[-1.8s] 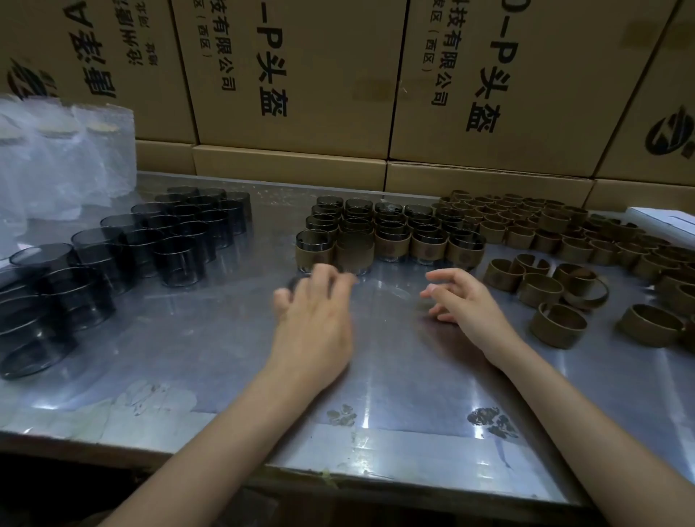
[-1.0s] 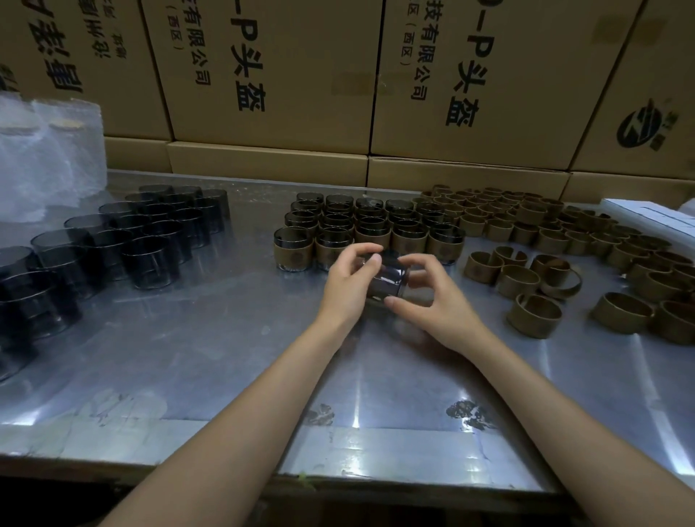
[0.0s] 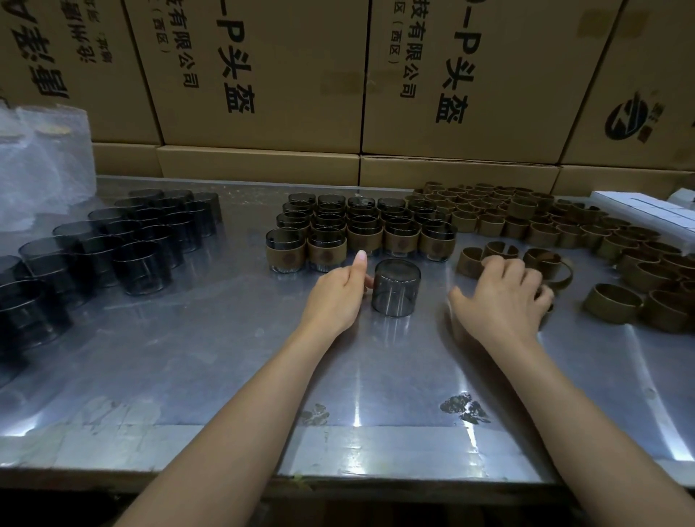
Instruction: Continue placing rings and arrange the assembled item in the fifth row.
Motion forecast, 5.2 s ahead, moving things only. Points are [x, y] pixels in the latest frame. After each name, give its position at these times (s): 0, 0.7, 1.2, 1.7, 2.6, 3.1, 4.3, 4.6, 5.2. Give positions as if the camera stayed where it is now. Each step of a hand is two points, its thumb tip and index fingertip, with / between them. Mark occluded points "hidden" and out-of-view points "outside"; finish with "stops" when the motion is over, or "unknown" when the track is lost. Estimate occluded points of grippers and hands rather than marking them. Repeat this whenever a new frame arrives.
smoky glass cup: [395, 287] [395, 287] [395, 287] [395, 287] [398, 288] [406, 282] [411, 268] [416, 265] [391, 285]
brown split ring: [532, 309] [454, 292] [430, 271] [403, 261] [399, 268] [406, 258] [408, 271] [411, 268] [391, 291]
left hand: [359, 250]/[376, 284] [362, 250]/[375, 283] [412, 286]/[422, 243] [412, 251]/[401, 261] [386, 248]/[391, 260] [393, 241]/[403, 252] [396, 248]/[411, 263] [397, 252]/[418, 262] [381, 234]/[383, 277]
right hand: [456, 287]/[492, 264] [435, 296]/[457, 274] [403, 272]/[427, 237] [419, 253]/[406, 235] [394, 270]/[399, 245] [421, 246]/[418, 245] [428, 240]/[392, 257] [461, 250]/[396, 253] [395, 277]/[395, 279]

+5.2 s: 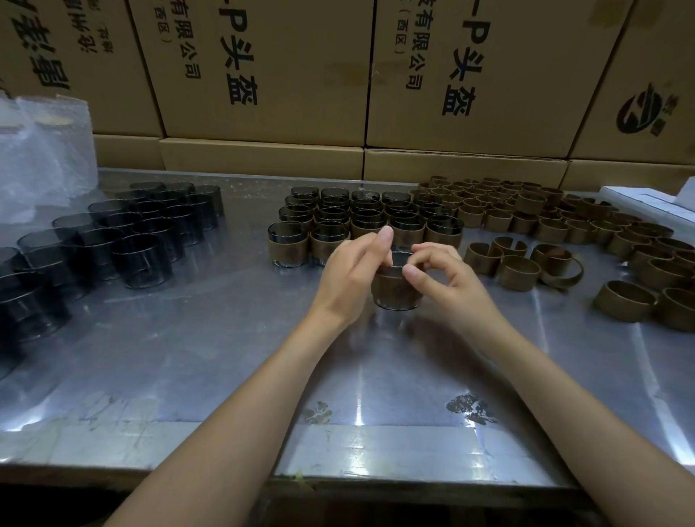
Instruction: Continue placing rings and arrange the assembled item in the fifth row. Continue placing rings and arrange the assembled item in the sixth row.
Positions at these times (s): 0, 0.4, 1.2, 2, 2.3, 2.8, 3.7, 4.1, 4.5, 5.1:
smoky glass cup: [396, 280] [385, 271] [367, 244] stops
brown split ring: [396, 287] [382, 277] [365, 248] stops
smoky glass cup: [141, 261] [141, 261] [141, 261] [141, 261] [141, 261] [153, 258] [393, 275] [391, 277] [402, 283] [396, 288]
left hand: [387, 228]/[389, 273] [331, 231]/[324, 218] [316, 242]/[266, 215] [304, 253]/[270, 225] [242, 271]/[221, 232] [208, 278]/[189, 279] [396, 282]/[411, 277] [386, 277]/[392, 237] [369, 278]/[378, 273] [366, 279]/[374, 277]
right hand: [400, 273]/[401, 275] [393, 268]/[404, 244] [369, 254]/[384, 233] [389, 251]/[413, 229] [424, 265]/[436, 256] [427, 280]/[431, 271] [386, 308]/[405, 287] [390, 301]/[400, 261] [392, 282]/[404, 238] [478, 275]/[498, 257]

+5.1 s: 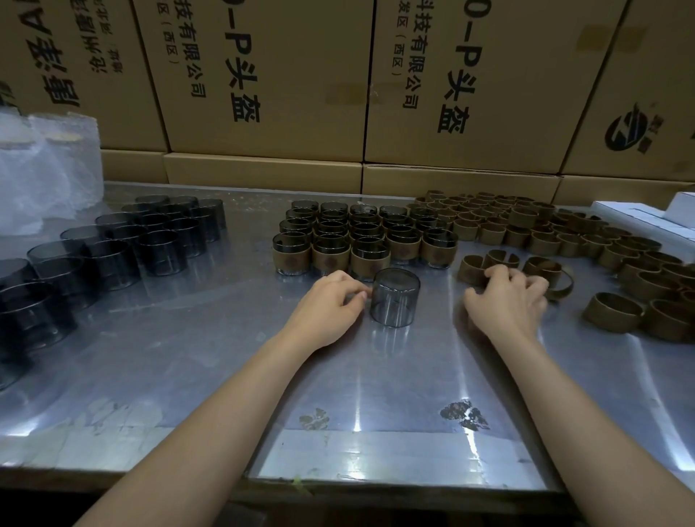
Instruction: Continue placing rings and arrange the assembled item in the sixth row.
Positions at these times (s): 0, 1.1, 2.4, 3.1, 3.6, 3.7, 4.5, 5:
smoky glass cup: [394, 297] [394, 297] [398, 288] [395, 288] [394, 271] [394, 270] [397, 285] [392, 292]
brown split ring: [513, 283] [387, 263] [399, 261] [396, 267] [395, 263] [394, 270] [396, 278] [393, 299]
left hand: [363, 290]/[371, 288] [367, 260]/[380, 276] [381, 252]/[406, 261] [378, 260]/[391, 268] [372, 254]/[390, 271] [374, 255]/[392, 270] [366, 243]/[399, 268] [358, 248]/[391, 278]
right hand: [471, 286]/[491, 269] [379, 284]/[387, 259] [408, 254]/[392, 267] [407, 261]/[381, 260] [418, 264]/[387, 264] [417, 267]/[388, 267] [433, 247]/[383, 263] [400, 294]/[402, 283]

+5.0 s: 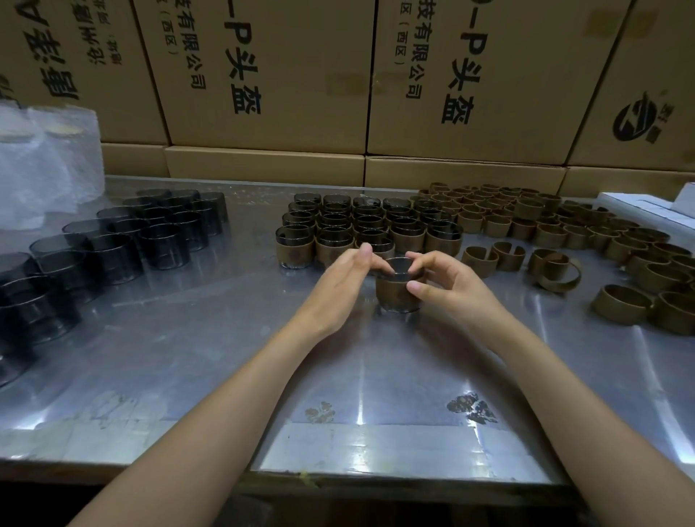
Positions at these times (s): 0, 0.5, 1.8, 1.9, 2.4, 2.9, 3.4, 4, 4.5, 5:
smoky glass cup: [399, 285] [406, 259] [403, 248] stops
brown split ring: [399, 291] [406, 267] [408, 258] stops
smoky glass cup: [164, 247] [164, 247] [161, 238] [161, 238] [200, 254] [373, 280] [390, 269] [399, 294] stops
brown split ring: [479, 261] [479, 261] [479, 261] [479, 261] [479, 261] [479, 261] [479, 261] [479, 261] [476, 258] [442, 259]
left hand: [363, 240]/[396, 271] [354, 249]/[365, 245] [201, 265]/[199, 250] [202, 264]/[194, 256] [234, 277]/[225, 279] [387, 298]/[397, 289] [379, 259]/[380, 236] [372, 260]/[373, 287] [367, 256]/[373, 277] [373, 253]/[382, 257]
right hand: [405, 286]/[408, 276] [416, 261]/[417, 249] [414, 279]/[438, 243] [415, 279]/[438, 244] [415, 278]/[437, 243] [409, 267]/[414, 269] [394, 285]/[407, 251] [406, 263]/[418, 255] [469, 273]/[490, 254] [464, 222]/[446, 250]

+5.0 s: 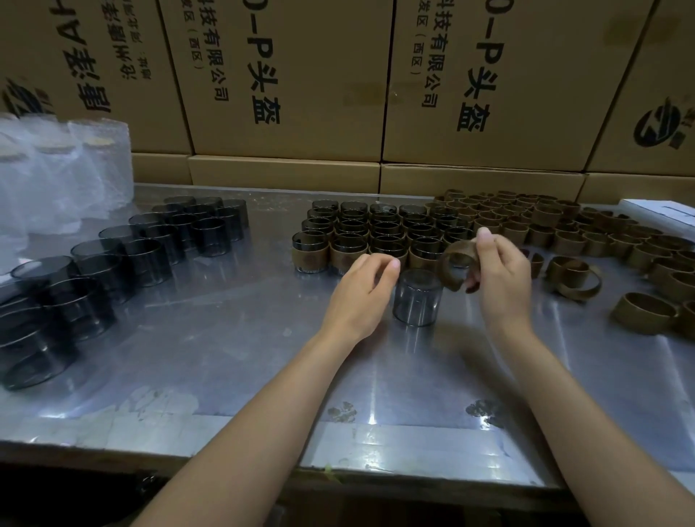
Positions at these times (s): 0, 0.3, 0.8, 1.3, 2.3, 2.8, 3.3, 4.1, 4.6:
smoky glass cup: [417, 298] [417, 298] [415, 300] [413, 295] [413, 282] [422, 272] [422, 272] [470, 269] [468, 265]
brown split ring: [460, 265] [439, 270] [415, 269] [413, 271] [413, 277] [421, 273] [419, 270] [466, 276] [466, 272]
left hand: [392, 260]/[400, 263] [433, 274]/[433, 254] [402, 256]/[410, 277] [397, 255]/[403, 260] [396, 244]/[411, 270] [402, 253]/[420, 267] [401, 241]/[424, 260] [321, 244]/[315, 235] [307, 256]/[293, 239]
right hand: [483, 229]/[465, 257] [471, 224]/[427, 265] [413, 255]/[403, 254] [420, 246]/[403, 276] [422, 246]/[394, 266] [444, 243]/[406, 253] [457, 234]/[402, 254] [472, 267]/[471, 260] [474, 260]/[499, 252]

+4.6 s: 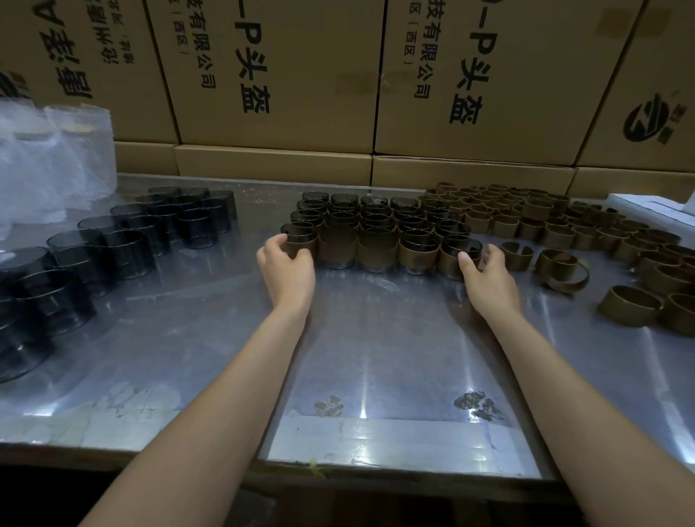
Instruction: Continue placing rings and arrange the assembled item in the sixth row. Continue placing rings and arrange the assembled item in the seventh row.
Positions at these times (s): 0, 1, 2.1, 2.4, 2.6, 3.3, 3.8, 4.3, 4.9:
smoky glass cup: [198, 228] [230, 238] [393, 274] [399, 273] [400, 282] [408, 287] stops
bunch of brown rings: [625, 243] [625, 243] [625, 243] [625, 243] [625, 243] [632, 246] [630, 266] [591, 246] [579, 255]
left hand: [295, 248]/[281, 231] [250, 259]/[239, 263] [375, 274]/[384, 255] [379, 284]/[378, 262] [377, 289]/[375, 274] [375, 292]/[386, 288] [375, 287]/[394, 284] [376, 292]/[391, 292] [381, 290]/[389, 287]
right hand: [464, 253]/[490, 244] [453, 266]/[455, 270] [401, 269]/[404, 252] [395, 270]/[408, 233] [388, 274]/[399, 245] [592, 225]/[616, 217] [581, 247]/[597, 252] [563, 198]/[569, 207] [530, 239]/[543, 249]

